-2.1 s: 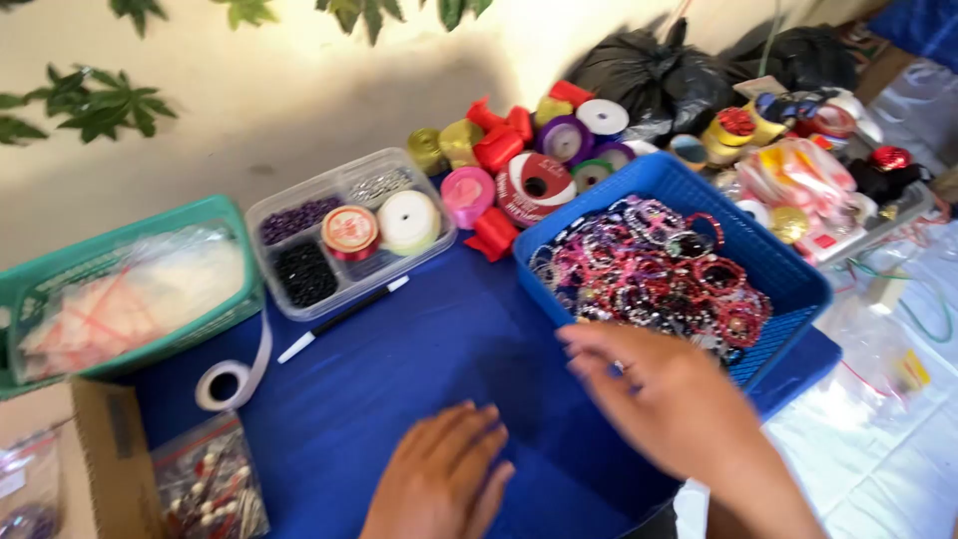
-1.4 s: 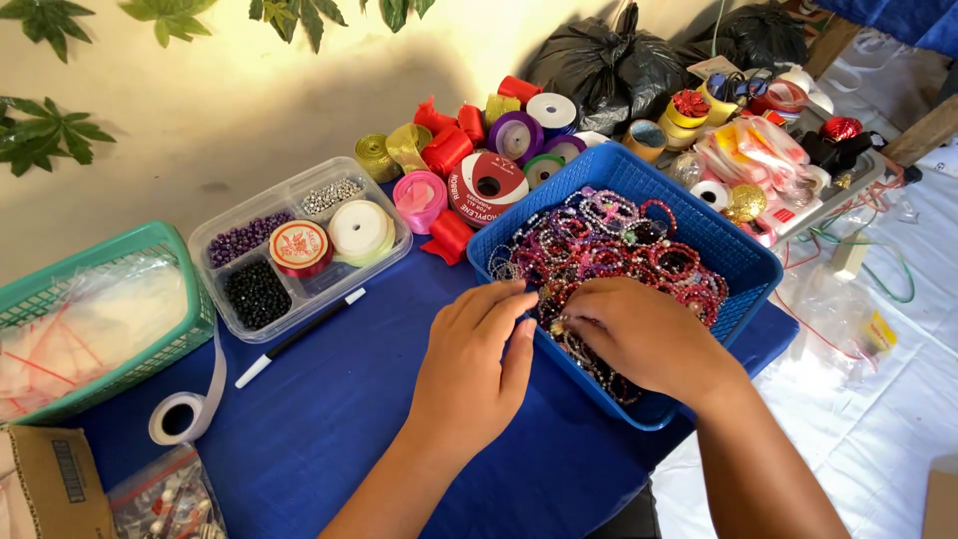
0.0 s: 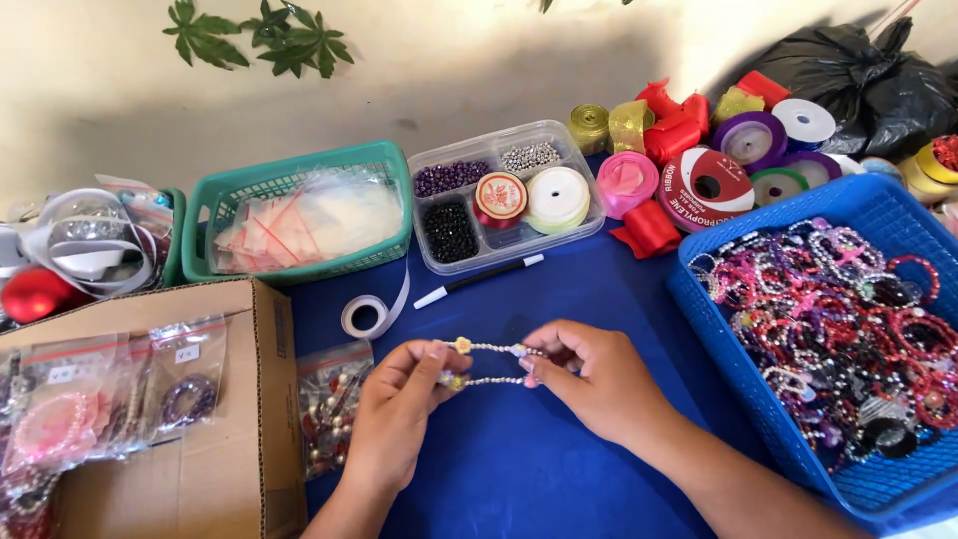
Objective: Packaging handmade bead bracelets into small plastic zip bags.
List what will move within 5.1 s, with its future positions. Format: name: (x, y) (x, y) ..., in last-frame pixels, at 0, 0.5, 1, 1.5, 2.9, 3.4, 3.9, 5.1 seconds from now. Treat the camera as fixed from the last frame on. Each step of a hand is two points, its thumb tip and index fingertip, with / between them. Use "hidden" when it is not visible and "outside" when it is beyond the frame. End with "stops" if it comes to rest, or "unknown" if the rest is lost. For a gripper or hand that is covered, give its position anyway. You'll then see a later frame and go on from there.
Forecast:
silver bead bracelet with flower charms: (488, 364) (468, 364) (493, 405) (490, 397) (487, 388) (488, 400) stops
left hand: (433, 349)/(451, 356) (456, 370)/(464, 337) (499, 402)/(508, 396) (470, 376)/(478, 362) (488, 430)/(480, 403) (456, 386)/(437, 350) (437, 371)/(413, 336) (430, 350)/(414, 334)
right hand: (529, 366)/(526, 354) (505, 420)/(488, 400) (505, 383)/(504, 358) (497, 404)/(484, 360) (514, 382)/(523, 375) (489, 387)/(496, 355) (303, 242)/(308, 231) (427, 322)/(430, 310)

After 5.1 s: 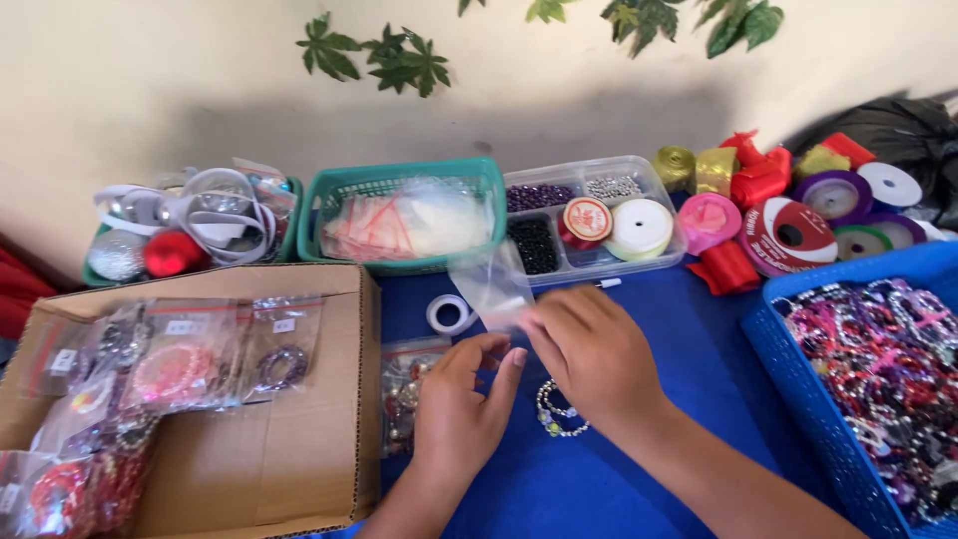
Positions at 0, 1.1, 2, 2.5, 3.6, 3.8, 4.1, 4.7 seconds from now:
silver bead bracelet with flower charms: (561, 410) (554, 414) (567, 407) (573, 411) (545, 423) (538, 430) (540, 408) (561, 408)
small clear zip bag: (493, 286) (532, 399) (523, 412) (522, 421) (535, 430) (538, 429) (538, 406) (550, 402)
left hand: (520, 356)/(504, 339) (596, 469)/(552, 340) (553, 459)/(523, 363) (548, 472)/(519, 377) (563, 483)/(533, 371) (565, 478)/(535, 368) (578, 449)/(523, 343) (549, 393)/(549, 375)
right hand: (529, 327)/(534, 317) (566, 422)/(567, 405) (588, 390)/(572, 354) (586, 439)/(554, 373) (561, 444)/(551, 399) (560, 428)/(546, 383) (570, 419)/(554, 366) (571, 390)/(567, 384)

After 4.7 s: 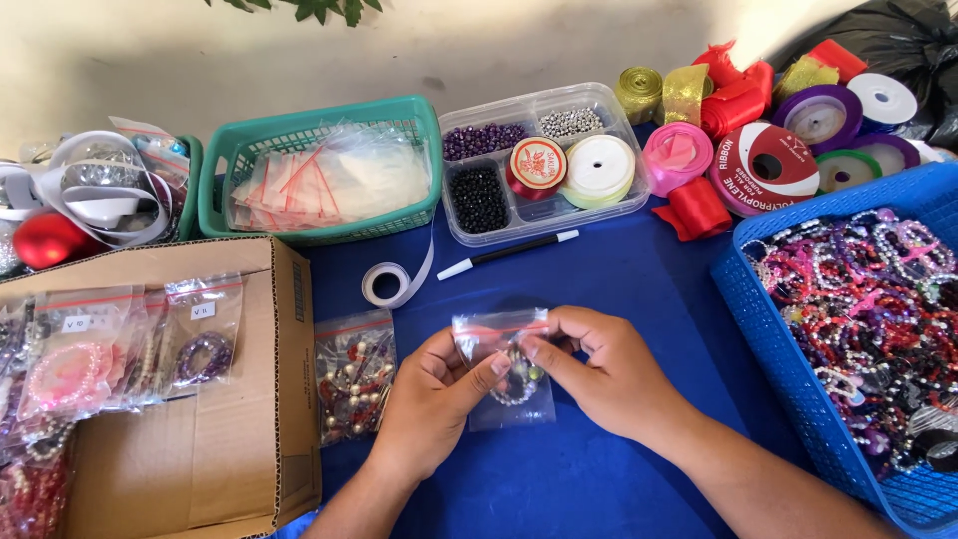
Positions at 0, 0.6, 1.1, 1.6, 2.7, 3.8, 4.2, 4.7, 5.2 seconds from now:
silver bead bracelet with flower charms: (513, 377) (518, 391) (522, 394) (520, 406) (513, 400) (513, 400) (506, 406) (501, 410) (375, 420)
small clear zip bag: (504, 370) (514, 366) (518, 368) (516, 375) (519, 369) (498, 367) (499, 372) (498, 381) (364, 391)
left hand: (502, 362)/(504, 342) (495, 371)/(499, 341) (501, 368)/(500, 353) (501, 389)/(486, 332) (500, 384)/(467, 326) (481, 372)/(468, 367) (492, 383)/(442, 324) (485, 375)/(458, 320) (365, 375)/(307, 294)
right hand: (526, 356)/(525, 348) (534, 339)/(532, 315) (529, 363)/(520, 338) (520, 381)/(505, 326) (555, 351)/(536, 316) (516, 373)/(533, 293) (515, 379)/(531, 292) (515, 380)/(532, 292) (506, 386)/(541, 289)

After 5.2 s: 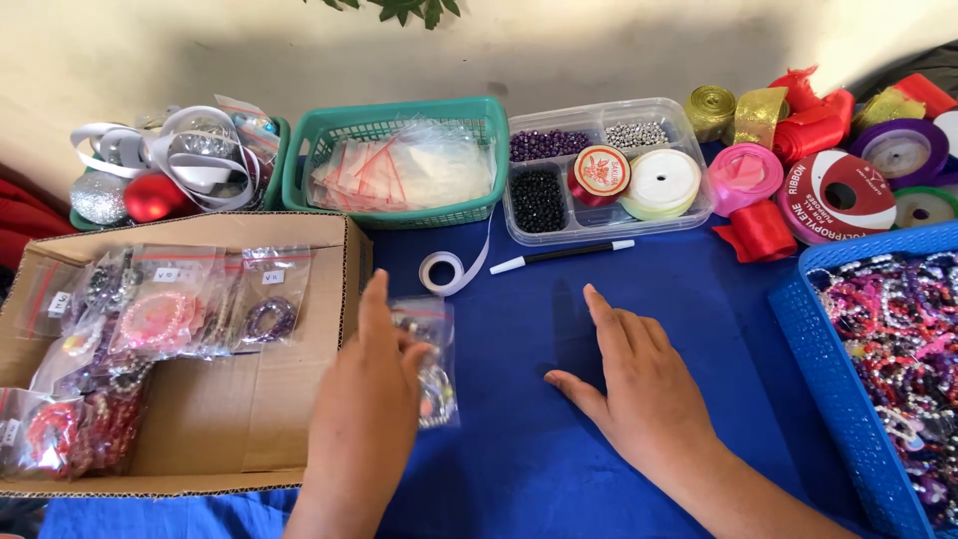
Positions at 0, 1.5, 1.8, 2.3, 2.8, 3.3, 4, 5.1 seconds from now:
silver bead bracelet with flower charms: (431, 392) hidden hidden hidden (431, 367) stops
small clear zip bag: (425, 364) (419, 316) (426, 332) stops
left hand: (421, 352)/(375, 270) (426, 371)/(415, 298) (420, 355)/(403, 288) (413, 397)/(410, 326) (467, 410)/(400, 329) (475, 415)/(405, 330) (453, 401)/(405, 333) (445, 389)/(404, 331)

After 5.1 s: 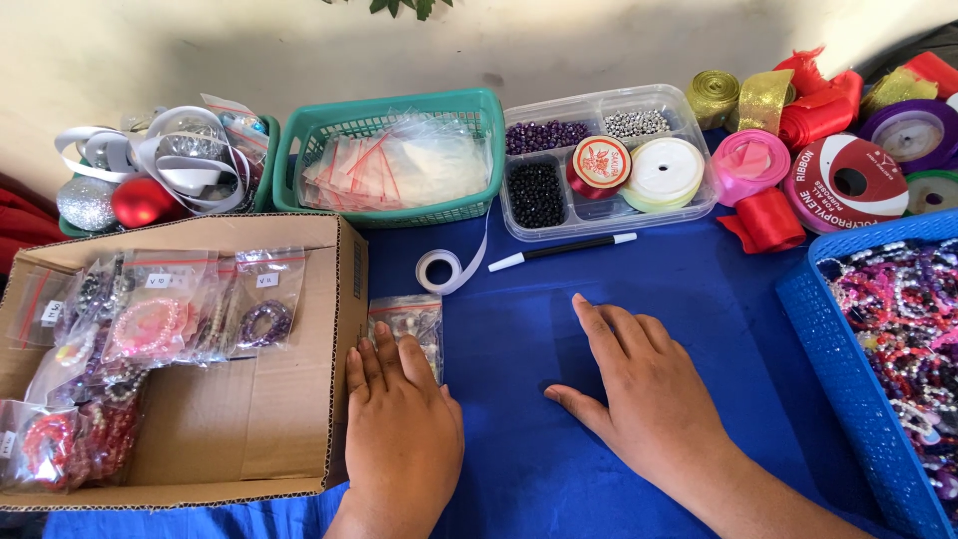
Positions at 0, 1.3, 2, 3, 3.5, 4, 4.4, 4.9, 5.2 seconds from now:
purple bead bracelet: hidden hidden hidden hidden (937, 308) (951, 276) (902, 276) (598, 344) (581, 334)
left hand: (440, 390)/(397, 332) (550, 401)/(570, 337) (580, 421)/(602, 352) (898, 343)/(933, 322) (923, 321)/(944, 282) (863, 290)/(906, 239) (900, 287)/(930, 233) (580, 337)/(574, 320) (548, 344)/(550, 316)
right hand: (552, 395)/(582, 295) (574, 390)/(586, 295) (603, 395)/(613, 323) (901, 295)/(929, 269) outside/(950, 324) outside outside/(950, 243) (625, 329)/(624, 304) (628, 314)/(612, 291)

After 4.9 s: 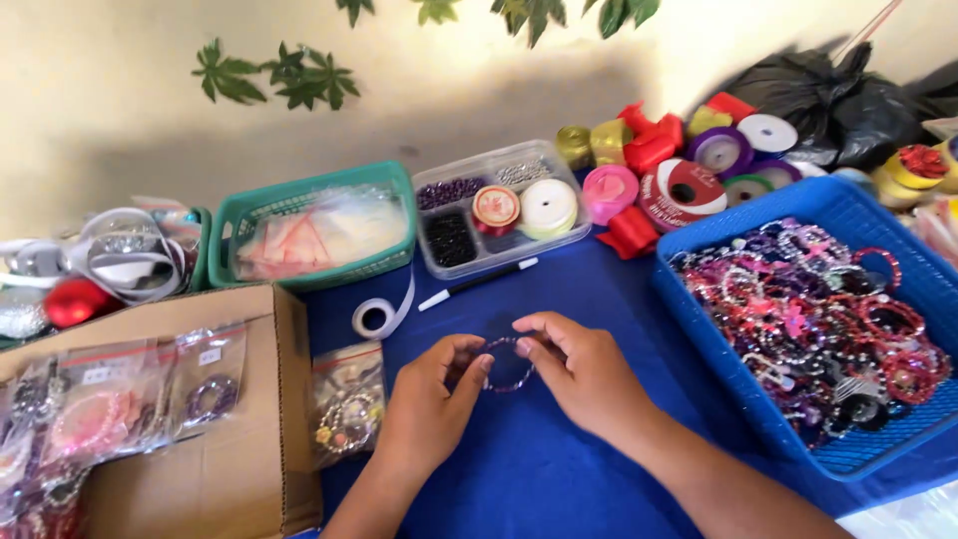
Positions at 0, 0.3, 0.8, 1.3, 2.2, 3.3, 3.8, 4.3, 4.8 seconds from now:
purple bead bracelet: (506, 364) (492, 359) (476, 359) (474, 366) (474, 366) (474, 366) (474, 366) (474, 366) hidden
small clear zip bag: hidden hidden hidden hidden (323, 222) (477, 343) (476, 311) (472, 315) (452, 331)
left hand: (487, 360)/(482, 347) (461, 372)/(462, 347) (477, 399)/(469, 372) (474, 394)/(455, 354) (411, 358)/(396, 328) (450, 373)/(451, 360) (447, 364)/(449, 354) (471, 385)/(461, 380) (480, 394)/(467, 389)
right hand: (525, 346)/(523, 326) (530, 334)/(514, 317) (509, 345)/(501, 332) (390, 286)/(387, 275) (331, 233)/(331, 231) (497, 343)/(484, 328) (480, 367)/(503, 357) (473, 376)/(481, 349) (483, 368)/(479, 352)

